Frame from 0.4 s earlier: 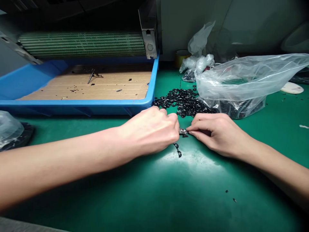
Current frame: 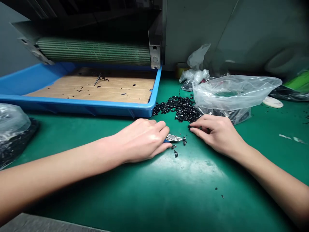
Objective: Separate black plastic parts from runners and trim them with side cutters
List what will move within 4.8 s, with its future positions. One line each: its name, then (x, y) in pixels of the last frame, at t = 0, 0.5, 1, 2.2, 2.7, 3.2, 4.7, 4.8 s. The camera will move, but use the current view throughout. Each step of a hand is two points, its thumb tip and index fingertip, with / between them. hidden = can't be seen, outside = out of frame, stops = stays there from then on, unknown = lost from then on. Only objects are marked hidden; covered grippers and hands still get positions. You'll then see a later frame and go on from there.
blue-handled side cutters: (170, 139) (169, 168) (173, 164) (104, 223) (87, 231) (134, 191) (169, 156) (168, 156)
small black plastic part: (189, 127) (188, 156) (186, 162) hidden hidden hidden hidden hidden
left hand: (169, 145)/(161, 137) (169, 175)/(162, 160) (175, 172)/(167, 156) outside/(104, 206) outside/(89, 214) (128, 203)/(136, 177) (164, 162)/(155, 155) (164, 164)/(155, 157)
right hand: (194, 129)/(191, 128) (200, 160)/(192, 162) (193, 165)/(188, 169) (163, 154)/(163, 152) (170, 124)/(172, 126) (170, 147)/(170, 148) (181, 136)/(177, 140) (178, 124)/(176, 125)

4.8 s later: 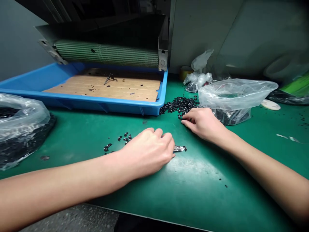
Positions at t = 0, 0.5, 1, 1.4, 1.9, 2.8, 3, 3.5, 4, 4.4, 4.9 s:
blue-handled side cutters: (176, 149) (158, 156) (158, 158) (164, 158) (170, 164) (154, 143) (158, 152) (163, 150) (168, 148) (160, 149) (169, 155)
small black plastic part: (181, 118) (175, 137) (172, 154) (174, 156) (181, 160) (181, 158) (181, 158) (181, 158) (181, 158) (181, 158) hidden
left hand: (172, 155)/(164, 150) (157, 162)/(152, 152) (158, 165)/(155, 152) (163, 165)/(158, 153) (168, 170)/(159, 162) (155, 148)/(152, 135) (158, 158)/(155, 143) (163, 155)/(158, 144) (160, 152)/(154, 147) (158, 156)/(150, 148) (168, 162)/(165, 148)
right hand: (185, 121)/(182, 122) (179, 139)/(180, 143) (177, 158)/(175, 160) (180, 160)/(179, 162) (184, 119)/(182, 119) (180, 143)/(176, 146) (179, 148)/(175, 147) (178, 149)/(175, 153) (182, 137)/(179, 140) (185, 141)/(179, 145) (186, 143)/(181, 148)

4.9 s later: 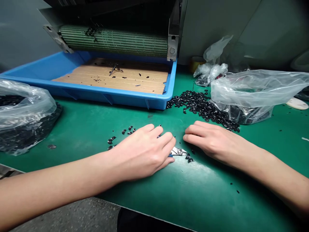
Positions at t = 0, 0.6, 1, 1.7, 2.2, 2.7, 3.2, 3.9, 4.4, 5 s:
blue-handled side cutters: (174, 152) (168, 137) (170, 143) (172, 143) (174, 142) (166, 146) (176, 151) (182, 142) (182, 144) (186, 144)
left hand: (174, 159)/(170, 144) (169, 144)/(162, 133) (170, 150)/(166, 136) (172, 150)/(167, 136) (170, 145)/(166, 137) (164, 153)/(157, 144) (175, 157)/(171, 141) (183, 150)/(177, 135) (183, 151)/(177, 136) (180, 146)/(172, 142)
right hand: (194, 141)/(188, 145) (192, 140)/(190, 143) (193, 141)/(186, 141) (191, 144)/(187, 148) (192, 142)/(187, 145) (186, 116)/(185, 118) (200, 149)/(195, 146) (198, 145)/(195, 145) (199, 145)/(193, 147) (199, 147)/(194, 150)

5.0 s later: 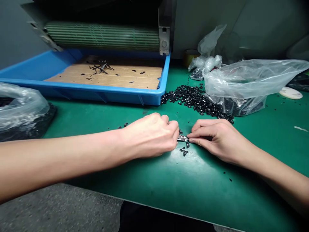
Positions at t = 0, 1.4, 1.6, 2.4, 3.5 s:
blue-handled side cutters: (180, 139) hidden hidden (172, 166) (184, 148)
right hand: (193, 141)/(188, 144) (98, 135)/(109, 117) (165, 106)/(164, 104) (193, 140)/(186, 144) (202, 151)/(192, 148)

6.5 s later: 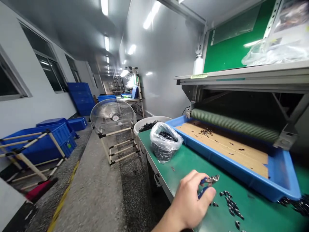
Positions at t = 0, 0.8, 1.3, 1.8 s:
blue-handled side cutters: (208, 182) (236, 210) outside outside

